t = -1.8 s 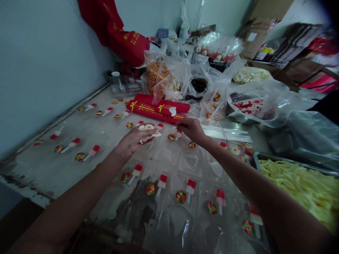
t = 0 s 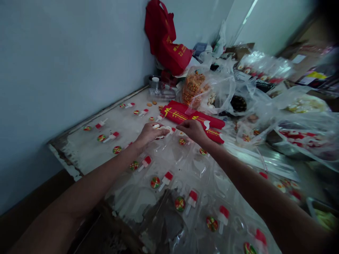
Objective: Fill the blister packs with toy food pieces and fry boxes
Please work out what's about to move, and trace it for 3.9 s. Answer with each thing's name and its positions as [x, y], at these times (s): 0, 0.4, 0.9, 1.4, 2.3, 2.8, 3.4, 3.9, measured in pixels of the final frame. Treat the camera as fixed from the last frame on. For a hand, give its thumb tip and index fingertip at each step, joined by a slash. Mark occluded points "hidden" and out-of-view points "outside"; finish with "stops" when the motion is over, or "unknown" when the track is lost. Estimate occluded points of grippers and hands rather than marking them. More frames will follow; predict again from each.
handful of white toy eggs: [162, 130] [148, 130] [145, 126] [130, 124] [120, 121] [127, 114] [123, 116] [105, 121]
left hand: [171, 131]/[166, 129] [154, 129]/[154, 127] [152, 124]/[148, 123] [136, 120]/[135, 120] [128, 111]/[128, 114] [133, 110]/[131, 115] [130, 109]/[127, 112] [114, 114]/[111, 115]
right hand: [176, 128]/[177, 129] [165, 123]/[166, 123] [149, 121]/[151, 122] [153, 115]/[150, 114] [134, 106]/[135, 104] [132, 109]/[135, 109] [133, 104]/[135, 103] unknown

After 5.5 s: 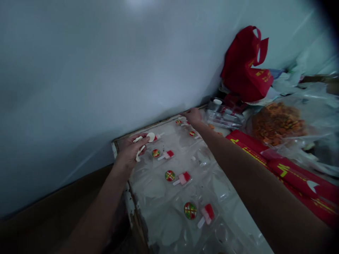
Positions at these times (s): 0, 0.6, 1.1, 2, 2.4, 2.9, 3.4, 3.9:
handful of white toy eggs: [143, 144] [128, 153] [125, 148] [123, 153] [135, 155] [144, 158] [151, 162] [171, 173]
left hand: [152, 138]/[148, 136] [133, 139]/[132, 140] [122, 137]/[126, 133] [112, 138]/[128, 135] [115, 138]/[141, 134] [132, 140]/[151, 139] [137, 141]/[160, 140] [160, 146]/[180, 149]
right hand: [179, 113]/[183, 116] [154, 128]/[155, 129] [152, 128]/[150, 123] [167, 144]/[164, 144] [162, 147]/[158, 141] [177, 156]/[175, 155] [181, 170]/[174, 162] [168, 176]/[165, 170]

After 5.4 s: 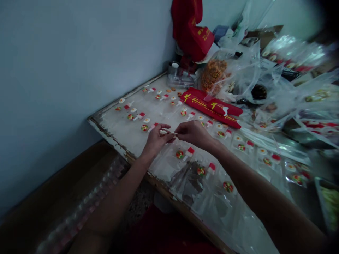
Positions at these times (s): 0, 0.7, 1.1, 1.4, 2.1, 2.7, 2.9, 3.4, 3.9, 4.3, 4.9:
handful of white toy eggs: [164, 132] [176, 132] [197, 142] [185, 136] hidden hidden hidden hidden hidden hidden hidden
white toy egg with orange yolk: hidden hidden [199, 144] [202, 160] [200, 158] stops
white toy egg with orange yolk: hidden hidden hidden hidden [251, 169] [220, 173] stops
white toy egg with orange yolk: hidden hidden hidden hidden hidden hidden hidden hidden hidden [325, 216] [285, 213]
left hand: [174, 134]/[169, 128] [179, 131]/[176, 129] [200, 142]/[195, 140] [193, 136]/[189, 133] [226, 158]/[221, 147] [212, 115]/[207, 112] [231, 88]/[231, 87] unknown
right hand: [178, 136]/[176, 136] [187, 143]/[181, 138] [202, 145]/[203, 143] [202, 156]/[205, 157] [237, 163]/[233, 163] [228, 178]/[228, 182] [231, 177]/[230, 177] [335, 210]/[326, 209] outside [335, 226]/[315, 212] [292, 216]/[290, 208]

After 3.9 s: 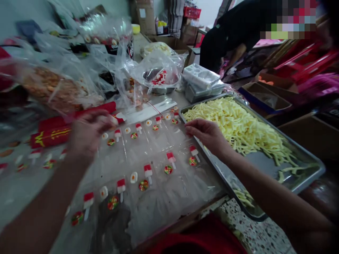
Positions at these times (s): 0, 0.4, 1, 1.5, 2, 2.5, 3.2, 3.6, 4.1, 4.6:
white toy egg with orange yolk: hidden [173, 157] [182, 155] hidden hidden hidden [183, 156] stops
handful of dark brown toy food pieces: hidden hidden hidden hidden hidden hidden hidden hidden [123, 113] [152, 142]
left hand: [124, 126]/[120, 122] [174, 156]/[166, 151] [154, 164]/[148, 156] [158, 159]/[151, 153] [95, 155]/[93, 151] [96, 91]/[99, 85] unknown
right hand: [186, 129]/[184, 129] [174, 166]/[171, 159] [184, 155]/[181, 150] [161, 157]/[158, 156] [160, 169]/[160, 172] [160, 166]/[158, 168] unknown

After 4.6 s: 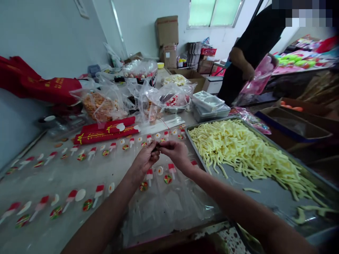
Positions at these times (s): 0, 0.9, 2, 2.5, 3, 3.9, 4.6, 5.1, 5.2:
handful of dark brown toy food pieces: [156, 149] [164, 133] hidden hidden hidden hidden hidden hidden hidden
left hand: [159, 140]/[157, 143] [167, 128]/[168, 131] [178, 129]/[179, 131] [176, 131]/[178, 133] [178, 132]/[179, 134] [176, 130]/[177, 129] stops
right hand: [159, 149]/[159, 146] [178, 132]/[179, 132] [180, 130]/[178, 128] [182, 130]/[181, 129] [184, 129]/[185, 128] [183, 128]/[184, 127] [181, 130]/[180, 130] [183, 128]/[184, 128] [181, 130]/[184, 130]

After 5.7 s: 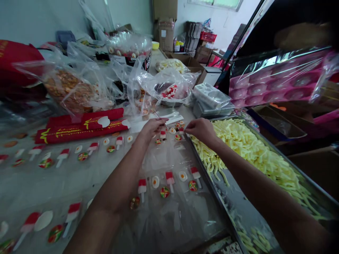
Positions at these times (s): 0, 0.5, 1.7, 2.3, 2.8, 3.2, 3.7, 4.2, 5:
handful of dark brown toy food pieces: [160, 127] [124, 141] [108, 149] [155, 145] [158, 143] [156, 155] [156, 190] [135, 204] hidden
left hand: [167, 121]/[169, 121] [129, 136]/[133, 133] [112, 144]/[113, 144] [166, 137]/[164, 137] [172, 141]/[170, 142] [169, 161]/[168, 160] [163, 191]/[160, 201] [141, 175]/[149, 192] outside
right hand: [184, 131]/[186, 131] [156, 133]/[158, 132] [141, 135]/[135, 134] [180, 126]/[181, 126] [170, 141]/[168, 141] [167, 159]/[168, 161] [172, 189]/[179, 190] [179, 190]/[189, 194] outside

